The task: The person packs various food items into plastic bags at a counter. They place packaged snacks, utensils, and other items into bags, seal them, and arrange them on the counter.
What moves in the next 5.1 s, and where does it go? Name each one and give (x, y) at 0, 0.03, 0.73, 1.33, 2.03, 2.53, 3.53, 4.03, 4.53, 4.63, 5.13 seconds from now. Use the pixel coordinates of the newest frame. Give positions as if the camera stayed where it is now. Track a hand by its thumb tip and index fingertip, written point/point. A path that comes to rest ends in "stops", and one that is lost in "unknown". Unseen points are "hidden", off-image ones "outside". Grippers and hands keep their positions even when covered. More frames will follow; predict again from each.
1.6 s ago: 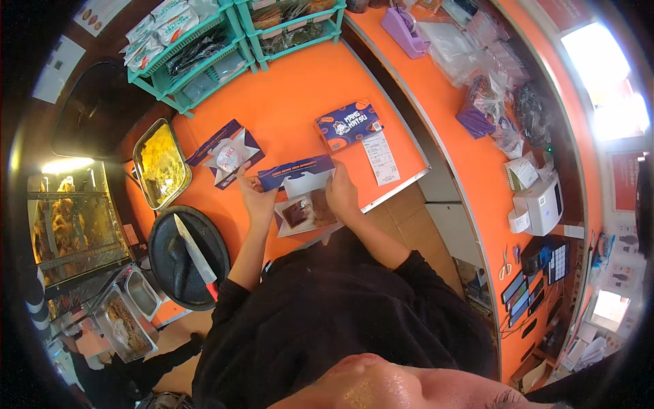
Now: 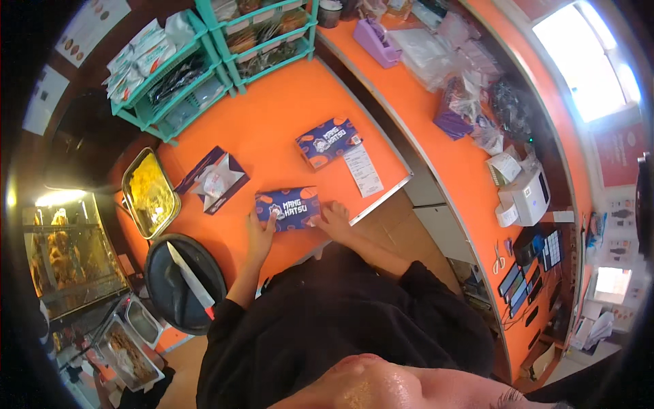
blue and orange takeaway box: (287, 209) (289, 207) (326, 139) (326, 133) stops
clear plastic bag: hidden hidden hidden (425, 64) (422, 58) (426, 59) (427, 52) (512, 36) (510, 36) (501, 38) (428, 114)
left hand: (274, 214)/(259, 204) (275, 214)/(259, 205) (309, 150)/(277, 147) (424, 87)/(426, 75) (423, 65)/(430, 65) (426, 61)/(423, 58) (429, 76)/(431, 58) (418, 77)/(416, 62) (482, 60)/(484, 60) (472, 56)/(474, 51) (374, 99)/(410, 89)
right hand: (312, 219)/(321, 204) (314, 218)/(321, 203) (359, 133)/(367, 127) (446, 77)/(439, 62) (435, 69)/(433, 66) (442, 72)/(442, 71) (436, 57)/(436, 56) (533, 27)/(534, 22) unknown

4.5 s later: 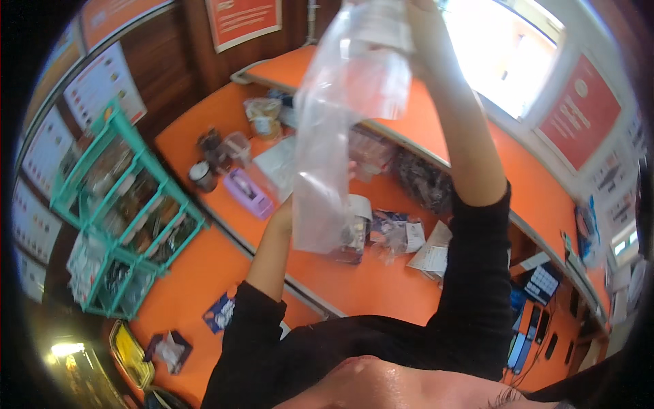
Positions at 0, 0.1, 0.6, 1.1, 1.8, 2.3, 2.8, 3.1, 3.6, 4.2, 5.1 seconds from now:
clear plastic bag: (332, 128) (326, 139) (277, 289) (273, 343) (239, 366) (242, 359) (241, 319) (271, 343) (253, 334) (257, 335) (270, 371)
left hand: (318, 185)/(335, 170) (302, 190)/(312, 172) (205, 313)/(229, 291) (244, 353)/(248, 352) (250, 356)/(253, 359) (249, 353)/(250, 346) (216, 346)/(209, 336) (246, 362)/(241, 363) (181, 376)/(193, 371) (213, 365)/(209, 355) (231, 397)/(221, 389)
right hand: (386, 7)/outside (398, 17)/outside (385, 188)/(376, 184) (329, 266)/(325, 252) (256, 366)/(254, 354) (254, 365)/(257, 359) (284, 299)/(286, 295) (291, 320)/(295, 304) (337, 264)/(333, 253) (293, 304)/(279, 286) (285, 324)/(281, 315)

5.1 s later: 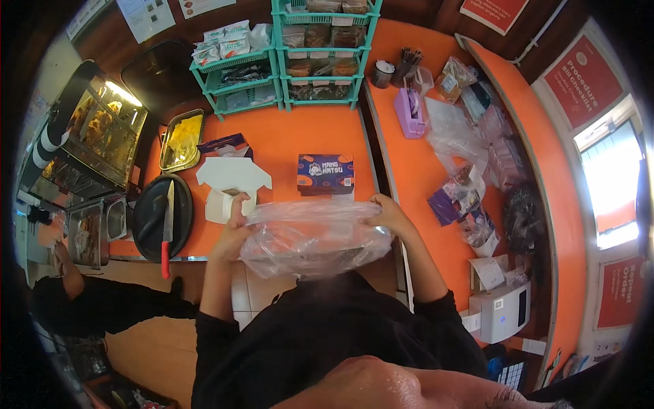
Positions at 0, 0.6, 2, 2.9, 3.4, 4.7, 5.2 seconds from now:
blue and orange takeaway box: (325, 171) (325, 171) (325, 227) (337, 221) (330, 226) (334, 223) (334, 223)
blue and orange takeaway box: (325, 190) (325, 190) (325, 190) (325, 190) (325, 190) (311, 159) (303, 269)
clear plastic bag: (315, 238) (324, 230) (314, 238) (319, 230) (322, 227) (321, 232) (317, 236)
left hand: (263, 228)/(261, 215) (295, 250)/(275, 219) (285, 261)/(266, 234) (288, 266)/(276, 237) (282, 266)/(279, 234) (299, 267)/(279, 249) (296, 286)/(266, 252)
right hand: (365, 215)/(368, 206) (353, 194)/(352, 148) (325, 241)/(300, 214) (327, 233)/(319, 204) (309, 227)/(316, 191) (325, 180)/(286, 140) (326, 261)/(282, 274)

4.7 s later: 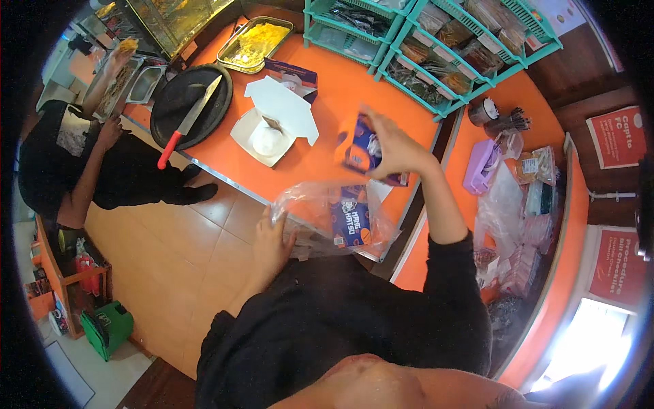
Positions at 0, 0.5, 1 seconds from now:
blue and orange takeaway box: (372, 150) (292, 241) (314, 216)
left hand: (290, 234)/(283, 208) (276, 249)/(269, 203) (260, 242)/(269, 206)
right hand: (370, 178)/(360, 114) (319, 248)/(271, 236) (314, 230)/(287, 237)

